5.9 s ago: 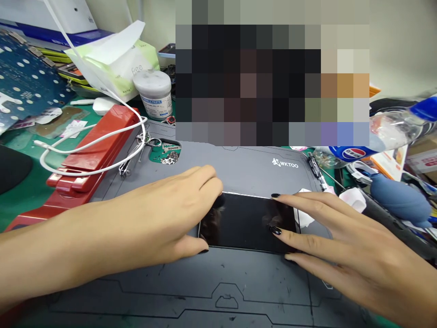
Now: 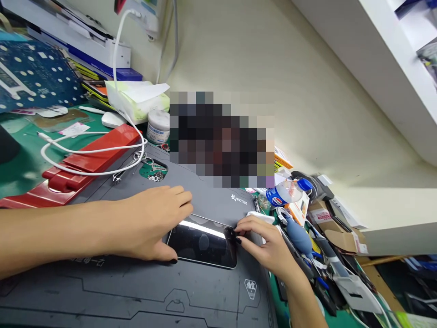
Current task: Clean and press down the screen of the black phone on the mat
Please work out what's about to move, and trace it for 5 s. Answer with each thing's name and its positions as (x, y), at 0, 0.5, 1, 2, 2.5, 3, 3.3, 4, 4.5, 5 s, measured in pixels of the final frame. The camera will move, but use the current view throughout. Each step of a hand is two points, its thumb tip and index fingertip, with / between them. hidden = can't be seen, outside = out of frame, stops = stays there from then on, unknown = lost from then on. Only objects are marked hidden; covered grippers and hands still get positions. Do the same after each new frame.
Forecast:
left hand: (168, 251)/(175, 227) (167, 252)/(181, 226) (161, 248)/(186, 234) (163, 253)/(190, 228) (152, 248)/(181, 225) (153, 249)/(178, 225) (156, 245)/(179, 224) (163, 243)/(185, 225) (166, 242)/(188, 226) (166, 241)/(187, 226)
right hand: (240, 233)/(236, 237) (240, 236)/(234, 244) (240, 249)/(227, 231) (255, 224)/(247, 211) (263, 213)/(253, 212) (270, 215)/(256, 212) (265, 214)/(254, 213) (267, 213)/(255, 214) (272, 214)/(258, 216) (275, 212)/(257, 215)

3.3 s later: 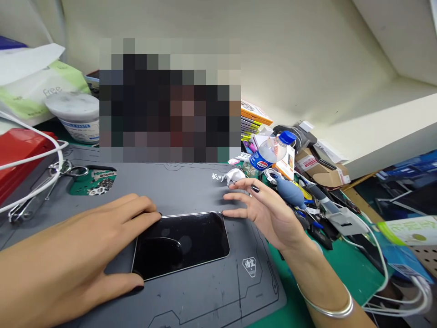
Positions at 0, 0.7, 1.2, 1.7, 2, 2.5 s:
left hand: (130, 263)/(156, 226) (136, 259)/(160, 227) (138, 257)/(162, 228) (137, 257)/(162, 228) (139, 261)/(160, 230) (136, 261)/(153, 235)
right hand: (248, 186)/(237, 187) (249, 184)/(238, 188) (255, 183)/(242, 189) (258, 180)/(240, 189) (252, 187)/(237, 194) (210, 255)/(200, 220)

